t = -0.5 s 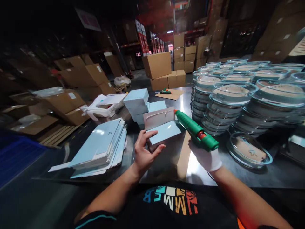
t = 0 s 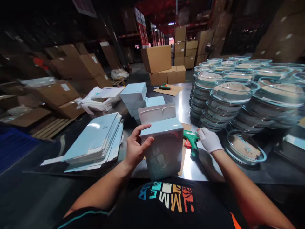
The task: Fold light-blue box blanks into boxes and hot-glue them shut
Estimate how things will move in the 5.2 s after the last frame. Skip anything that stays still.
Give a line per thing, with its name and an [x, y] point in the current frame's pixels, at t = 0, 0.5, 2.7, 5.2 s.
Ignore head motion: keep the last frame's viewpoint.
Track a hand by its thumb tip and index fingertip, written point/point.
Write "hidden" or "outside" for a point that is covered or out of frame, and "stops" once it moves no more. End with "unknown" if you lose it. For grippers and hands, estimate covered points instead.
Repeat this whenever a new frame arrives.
light-blue cardboard box: [162, 144] [171, 146] [157, 143] [163, 138]
left hand: [154, 137]/[150, 127] [160, 146]/[149, 127] [153, 153]/[150, 140] [153, 148]/[156, 138]

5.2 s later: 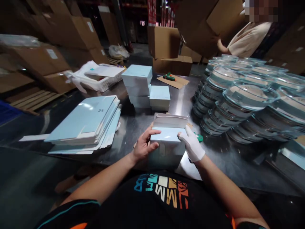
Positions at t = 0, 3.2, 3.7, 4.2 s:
light-blue cardboard box: [169, 135] [161, 87] stops
light-blue cardboard box: hidden [167, 126] [167, 129] [168, 133]
left hand: [157, 144]/[159, 133] [165, 131]/[152, 111] [156, 135]/[146, 108] [159, 142]/[151, 121]

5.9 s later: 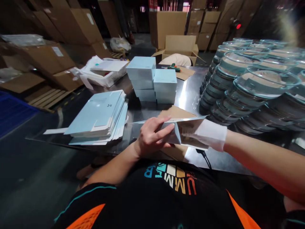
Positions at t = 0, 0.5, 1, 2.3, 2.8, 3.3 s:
light-blue cardboard box: [173, 132] [176, 128] [180, 126] [171, 119] [169, 115] [173, 130]
green hot glue gun: hidden hidden hidden hidden [207, 118] [196, 133]
left hand: [175, 147]/[175, 126] [173, 148]/[166, 123] [173, 145]/[170, 126] [173, 125]/[166, 112] [174, 125]/[165, 113] [166, 117]/[161, 109]

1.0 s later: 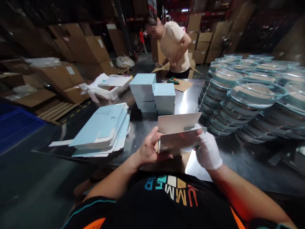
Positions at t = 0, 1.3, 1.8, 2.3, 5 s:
light-blue cardboard box: [178, 137] [169, 130] [167, 126] [171, 140] [172, 128]
green hot glue gun: hidden hidden [200, 128] [195, 143] [202, 141]
oval glass dish with paper insert: [255, 94] [255, 94] [255, 94] [255, 94] outside
left hand: [171, 156]/[168, 137] [171, 136]/[164, 124] [171, 136]/[163, 124] [164, 129]/[160, 120] [161, 143]/[152, 125]

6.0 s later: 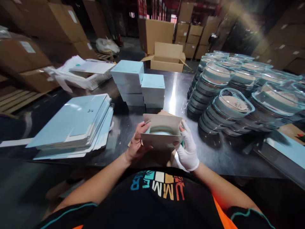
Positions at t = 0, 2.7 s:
left hand: [154, 148]/[151, 129] [151, 138]/[149, 128]
right hand: [173, 142]/[176, 126] [174, 127]/[172, 121]

